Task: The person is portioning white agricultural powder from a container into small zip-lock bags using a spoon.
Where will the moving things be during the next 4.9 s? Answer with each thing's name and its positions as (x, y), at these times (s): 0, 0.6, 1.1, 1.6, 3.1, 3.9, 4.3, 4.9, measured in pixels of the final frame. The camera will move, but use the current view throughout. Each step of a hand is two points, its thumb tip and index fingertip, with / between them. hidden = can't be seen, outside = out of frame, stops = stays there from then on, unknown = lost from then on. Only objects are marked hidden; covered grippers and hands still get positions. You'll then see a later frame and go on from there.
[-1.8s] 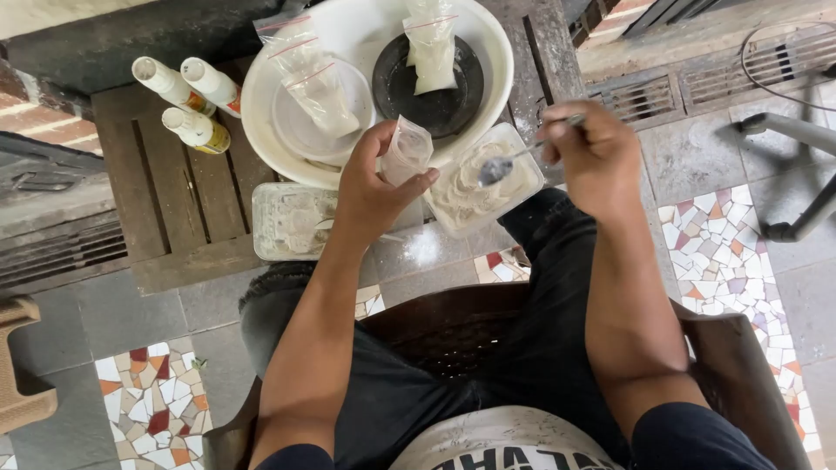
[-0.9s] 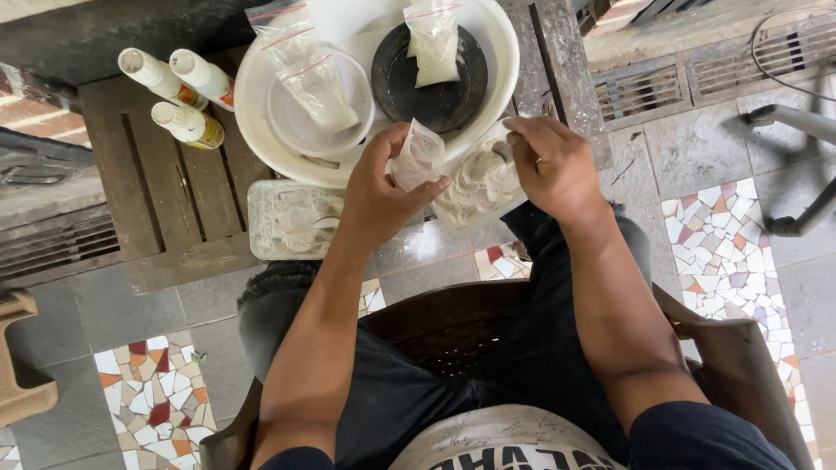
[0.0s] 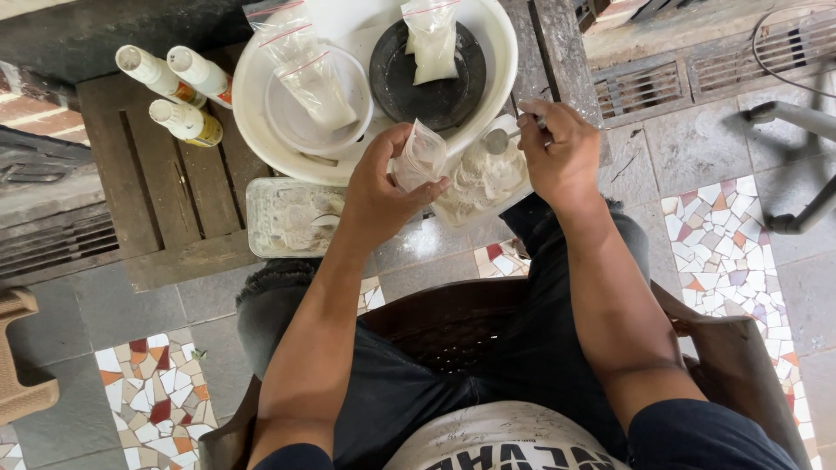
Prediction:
small open clear zip-lock bag: (419, 157) (419, 159) (424, 161) (435, 172) (413, 155) stops
metal spoon: (519, 132) (522, 130) (562, 125) (503, 165) (468, 169) (517, 138) (515, 138) (509, 136)
left hand: (448, 183)/(412, 130) (448, 185)/(414, 132) (451, 187)/(418, 132) (463, 198)/(439, 143) (441, 178)/(413, 132) (441, 180)/(412, 133) (442, 181)/(409, 131) (442, 182)/(405, 122)
right hand: (530, 118)/(521, 109) (547, 109)/(540, 100) (608, 86)/(600, 83) (523, 153)/(522, 160) (479, 145)/(473, 144) (544, 110)/(530, 106) (537, 110)/(523, 106) (537, 109)/(523, 106)

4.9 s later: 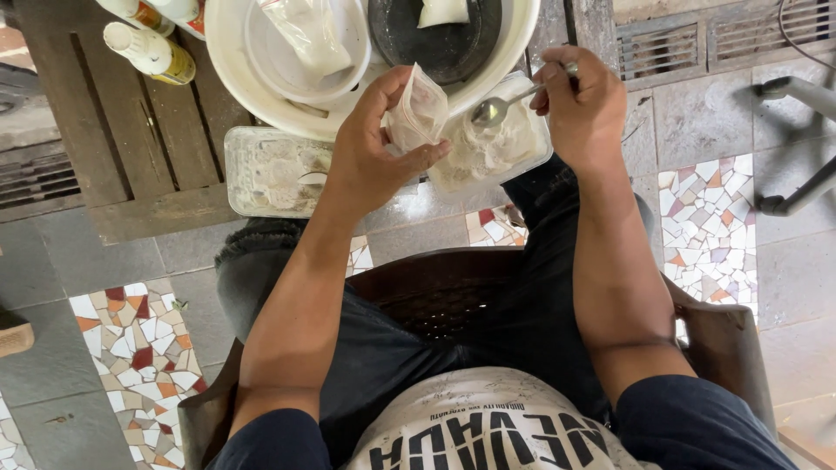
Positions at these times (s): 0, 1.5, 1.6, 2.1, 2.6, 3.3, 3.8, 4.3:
small open clear zip-lock bag: (417, 111) (418, 115) (419, 115) (429, 122) (442, 133) (430, 124) (418, 112) (421, 114)
metal spoon: (522, 95) (530, 95) (534, 95) (566, 91) (571, 102) (555, 120) (535, 123) (525, 113)
left hand: (447, 144)/(408, 71) (446, 147)/(415, 79) (447, 149)/(416, 80) (457, 156)/(431, 86) (471, 166)/(449, 100) (460, 152)/(433, 89) (448, 141)/(416, 78) (450, 142)/(420, 78)
right hand: (557, 66)/(541, 62) (562, 65)/(551, 60) (570, 63)/(557, 58) (615, 50)/(602, 42) (649, 59)/(639, 55) (643, 113)/(634, 95) (563, 77)/(549, 82) (557, 73)/(545, 72)

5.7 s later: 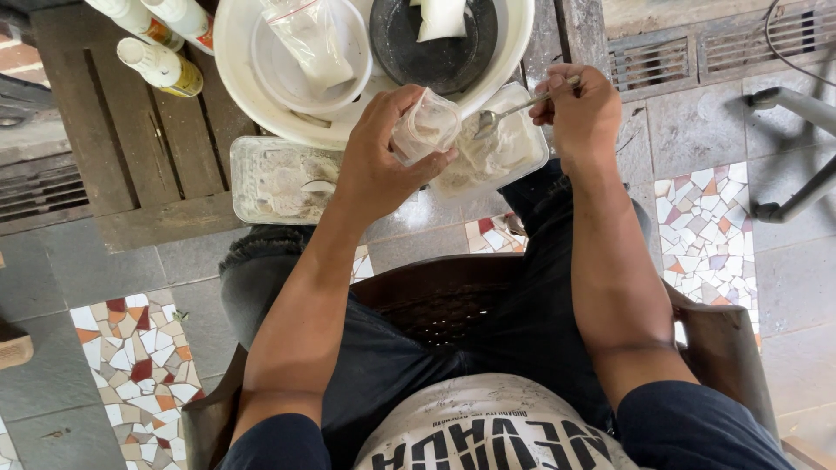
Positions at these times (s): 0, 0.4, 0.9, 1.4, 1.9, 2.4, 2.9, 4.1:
small open clear zip-lock bag: (425, 127) (429, 131) (447, 139) (446, 143) (409, 116) (413, 118) (413, 117) (418, 124)
metal spoon: (525, 104) (552, 108) (566, 115) (504, 150) (515, 125) (490, 115) (482, 119) (520, 112)
left hand: (452, 153)/(425, 92) (456, 158)/(429, 96) (469, 171)/(449, 111) (470, 175)/(449, 110) (439, 142)/(400, 78) (442, 144)/(407, 85) (441, 143)/(409, 87) (443, 149)/(415, 93)
right hand: (560, 79)/(549, 72) (598, 70)/(589, 62) (633, 78)/(624, 73) (518, 170)/(512, 158) (548, 94)/(537, 93) (517, 90)/(509, 89) (502, 96)/(497, 94) (548, 82)/(538, 80)

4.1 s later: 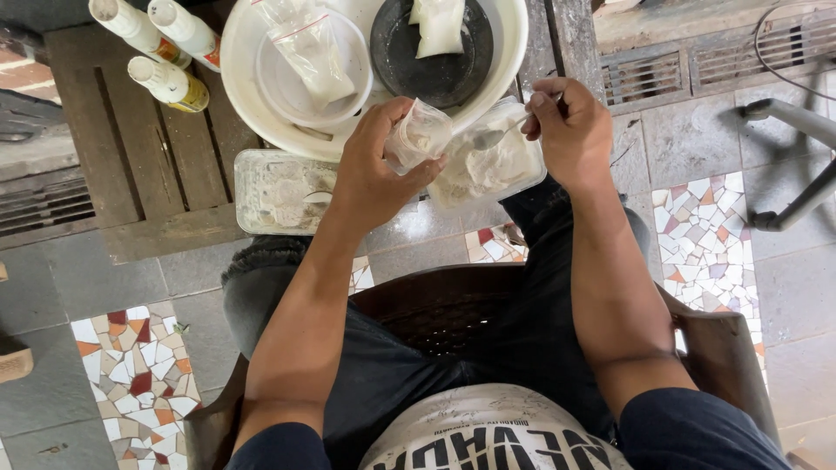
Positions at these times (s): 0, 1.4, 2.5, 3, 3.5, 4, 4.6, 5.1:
small open clear zip-lock bag: (417, 136) (389, 122) (395, 127) (399, 129) (402, 129) stops
metal spoon: (516, 124) (527, 120) (472, 145) (515, 132) (537, 129) (523, 135) (526, 126) (529, 124)
left hand: (441, 160)/(414, 107) (414, 143)/(382, 94) (422, 148)/(395, 99) (425, 149)/(401, 101) (426, 149)/(403, 101) (428, 150)/(403, 99) (431, 152)/(406, 102) (430, 151)/(412, 106)
right hand: (543, 95)/(533, 94) (556, 93)/(538, 88) (491, 129)/(481, 118) (538, 105)/(518, 101) (558, 97)/(540, 92) (530, 108)/(528, 93) (529, 106)/(527, 92) (543, 94)/(546, 79)

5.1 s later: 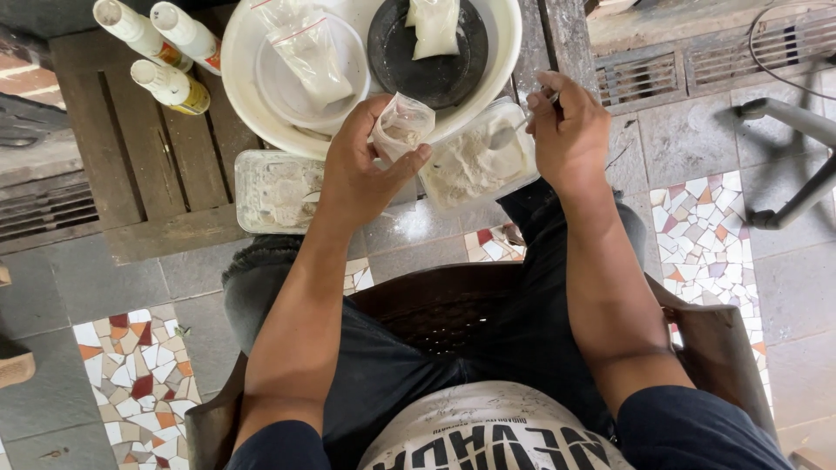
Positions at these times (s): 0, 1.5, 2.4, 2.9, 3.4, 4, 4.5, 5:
small open clear zip-lock bag: (401, 129) (403, 129) (404, 130) (405, 131) (435, 149) (431, 148) (400, 122) (403, 125)
metal spoon: (524, 121) (519, 119) (511, 116) (528, 119) (570, 118) (529, 137) (465, 145) (452, 148)
left hand: (425, 147)/(408, 103) (423, 146)/(403, 98) (425, 146)/(404, 98) (426, 150)/(406, 101) (455, 169)/(438, 121) (455, 167)/(435, 119) (422, 140)/(392, 91) (424, 142)/(401, 94)
right hand: (537, 91)/(540, 77) (546, 90)/(540, 77) (540, 92)/(535, 79) (567, 86)/(554, 74) (649, 81)/(642, 72) (603, 136)/(596, 117) (481, 127)/(473, 119) (463, 143)/(459, 140)

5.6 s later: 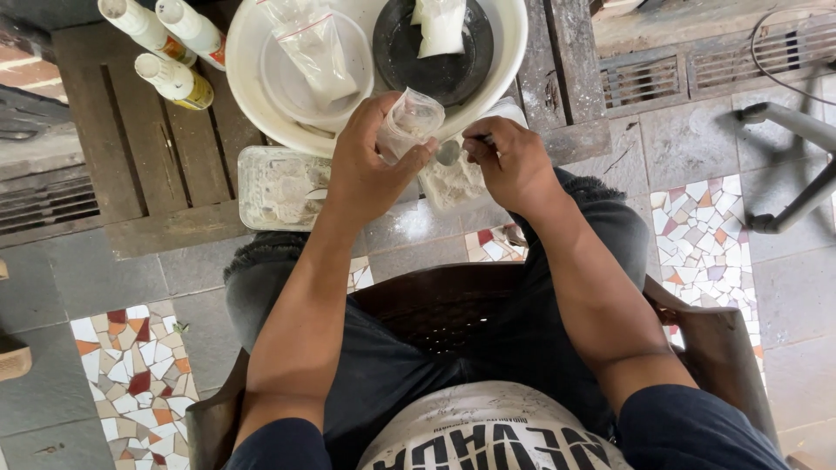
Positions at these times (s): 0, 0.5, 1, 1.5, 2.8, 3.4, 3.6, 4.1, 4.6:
metal spoon: (466, 145) (466, 146) (467, 146) (469, 147) (488, 135) (515, 125) (529, 130) stops
right hand: (467, 140)/(469, 137) (469, 141)/(469, 135) (467, 140)/(465, 135) (469, 140)/(469, 134) (499, 120)/(492, 113) (525, 115)/(516, 104) (540, 108)/(533, 96) (530, 109)/(528, 101) (537, 101)/(532, 95)

